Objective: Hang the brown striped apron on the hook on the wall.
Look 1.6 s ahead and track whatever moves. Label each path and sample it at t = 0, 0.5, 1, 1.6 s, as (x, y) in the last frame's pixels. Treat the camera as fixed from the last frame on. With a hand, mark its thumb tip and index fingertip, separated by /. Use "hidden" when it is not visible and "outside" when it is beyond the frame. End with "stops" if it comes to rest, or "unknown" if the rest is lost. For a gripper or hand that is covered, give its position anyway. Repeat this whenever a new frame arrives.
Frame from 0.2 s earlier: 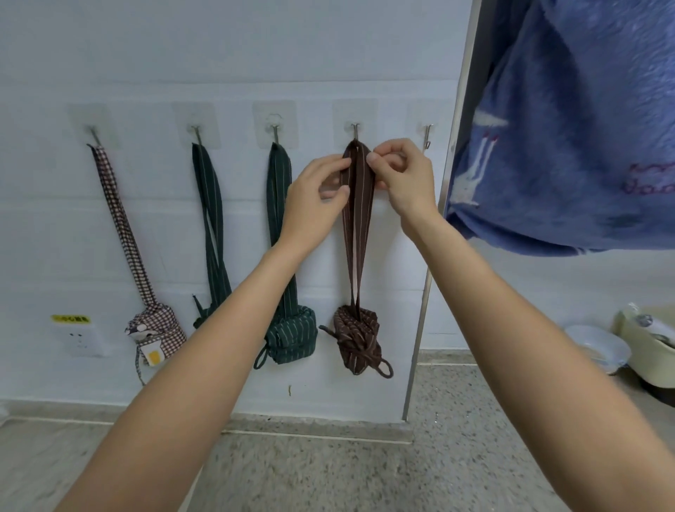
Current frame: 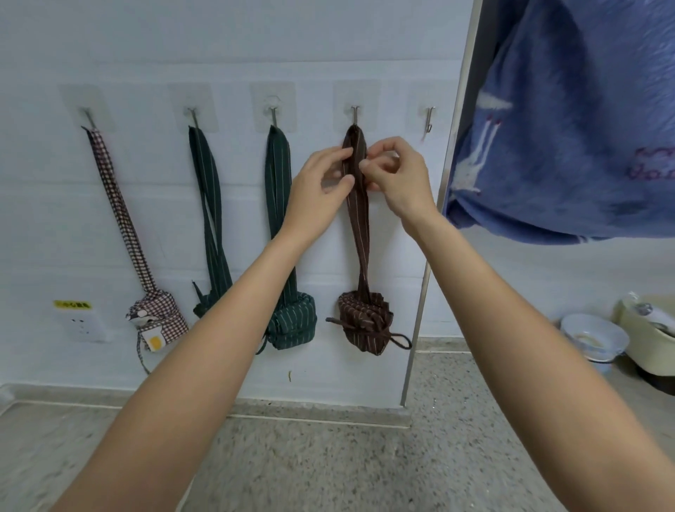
brown striped apron: (365, 319) (357, 331) (359, 339) (351, 325)
left hand: (352, 178)/(352, 150) (361, 295)/(346, 296) (354, 307)/(351, 297) (343, 314)/(338, 292)
right hand: (363, 164)/(370, 158) (372, 305)/(364, 310) (358, 317)/(376, 288) (347, 320)/(363, 299)

